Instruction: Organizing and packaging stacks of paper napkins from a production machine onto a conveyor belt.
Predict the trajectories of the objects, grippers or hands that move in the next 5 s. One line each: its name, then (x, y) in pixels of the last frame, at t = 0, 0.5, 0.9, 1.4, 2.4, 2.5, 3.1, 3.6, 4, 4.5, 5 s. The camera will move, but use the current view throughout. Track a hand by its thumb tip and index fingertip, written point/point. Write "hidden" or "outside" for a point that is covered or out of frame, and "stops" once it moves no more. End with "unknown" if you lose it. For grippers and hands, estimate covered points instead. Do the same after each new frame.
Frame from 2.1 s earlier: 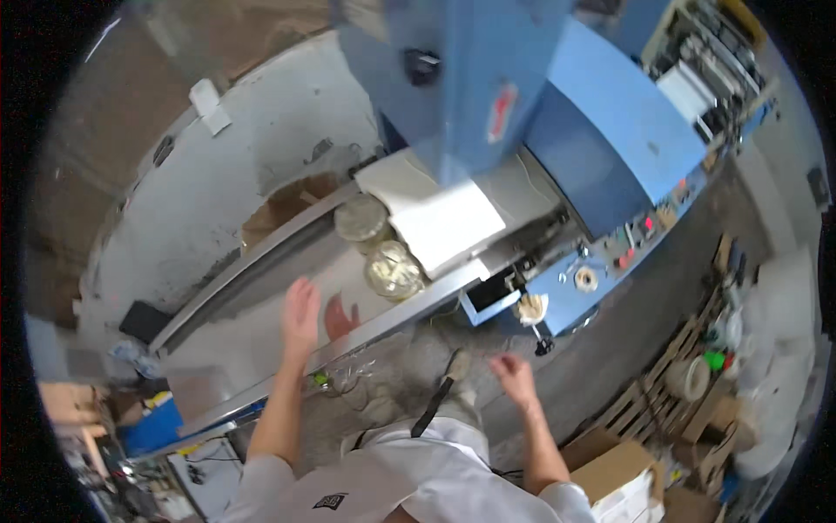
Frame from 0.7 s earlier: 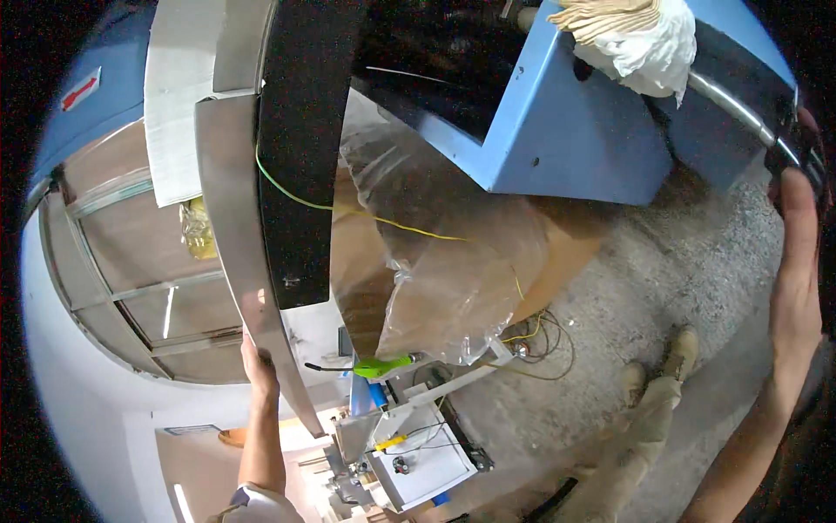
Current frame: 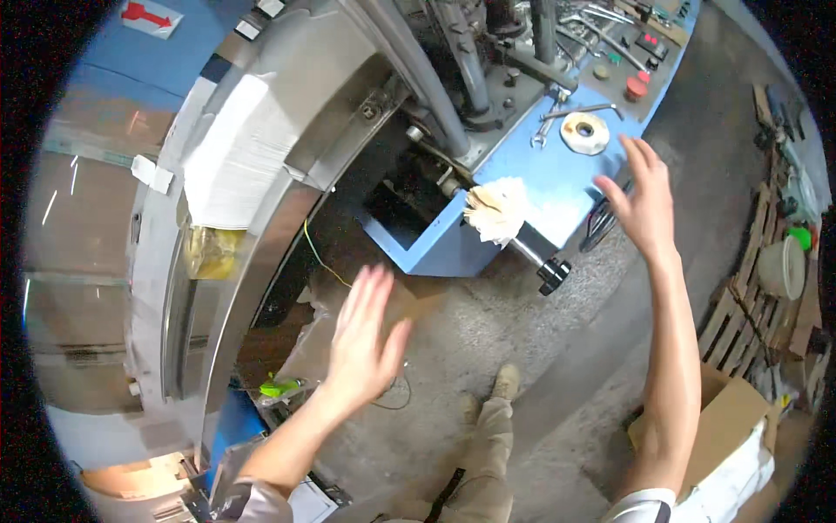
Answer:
white-rimmed brown grinding wheel: (584, 132) (599, 120) (625, 139) (404, 216) hidden hidden (338, 198) (475, 307) (568, 140) hidden hidden
blue metal machine door: (434, 248) (429, 251) (382, 299) (374, 303) (359, 313) (357, 315) (368, 308) (377, 294) (405, 285) stops
black star knob on a shaft: (554, 276) (554, 276) (554, 276) (554, 276) (554, 276) (554, 276) (554, 276) (554, 276) (554, 276) (558, 265) (565, 263)
left hand: (406, 326)/(391, 278) (409, 274)/(400, 250) (346, 327)/(337, 307) (344, 332)/(337, 311) (339, 338)/(334, 313) (337, 339)/(331, 314) (339, 335)/(334, 312) (340, 329)/(332, 306) (363, 319)/(352, 293) stops
right hand: (608, 180)/(630, 139) (612, 135)/(615, 122) (632, 165)/(626, 153) (413, 220)/(412, 225) (309, 174)/(314, 165) (307, 170)/(312, 160) (347, 206)/(351, 197) (494, 323)/(502, 300) (585, 152)/(590, 152) (549, 281)/(567, 240) (568, 265)/(572, 245)

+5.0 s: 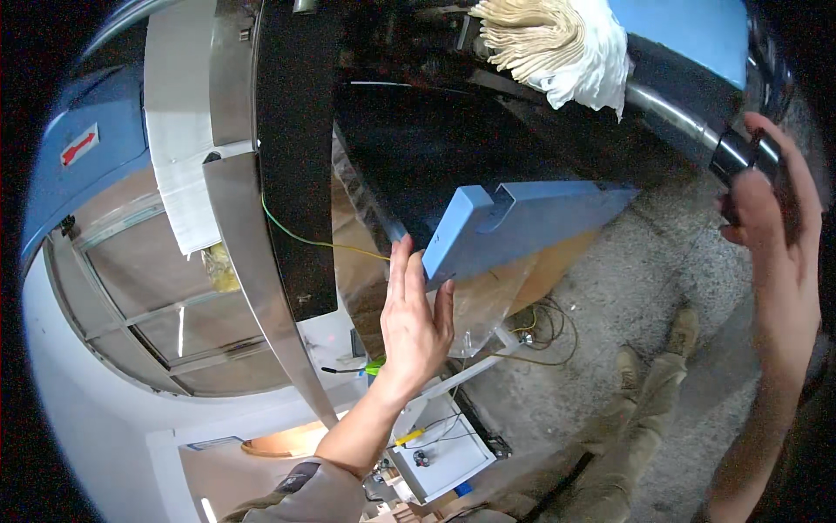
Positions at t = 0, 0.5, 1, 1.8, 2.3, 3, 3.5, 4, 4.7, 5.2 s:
blue metal machine door: (503, 229) (502, 226) (524, 189) (536, 138) (537, 140) (528, 139) (500, 207) (486, 242) (454, 260) (438, 282)
black star knob on a shaft: (750, 166) (731, 161) stops
left hand: (445, 286)/(420, 254) (450, 284)/(422, 250) (475, 253)/(434, 214) (529, 192)/(442, 142) (534, 198)/(436, 145) (498, 195)/(445, 152) (460, 261)/(432, 234) (447, 292)/(417, 264) (440, 313)/(405, 275) (445, 319)/(412, 276)
right hand: (757, 171)/(751, 127) (671, 378)/(672, 369) (622, 435)/(638, 419) (616, 426)/(640, 406) (615, 428)/(639, 408) (624, 433)/(642, 417) (813, 266)/(815, 239) unknown

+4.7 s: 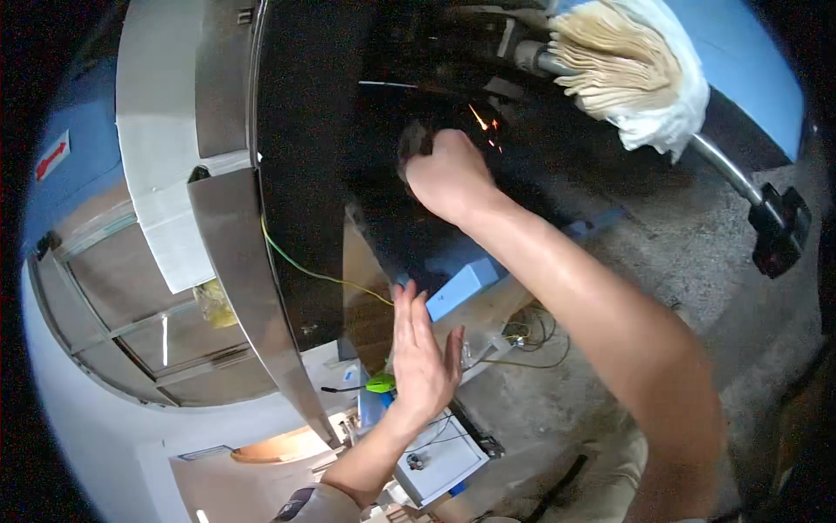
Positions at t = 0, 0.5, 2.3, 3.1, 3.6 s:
blue metal machine door: (470, 278) (454, 301) (570, 160) (520, 179) (520, 179)
left hand: (455, 333)/(421, 295) (461, 339)/(428, 296) (540, 229)/(470, 161) (558, 458)/(545, 396) (277, 435)/(287, 422)
right hand: (410, 161)/(424, 161) (338, 152)/(341, 141) unknown

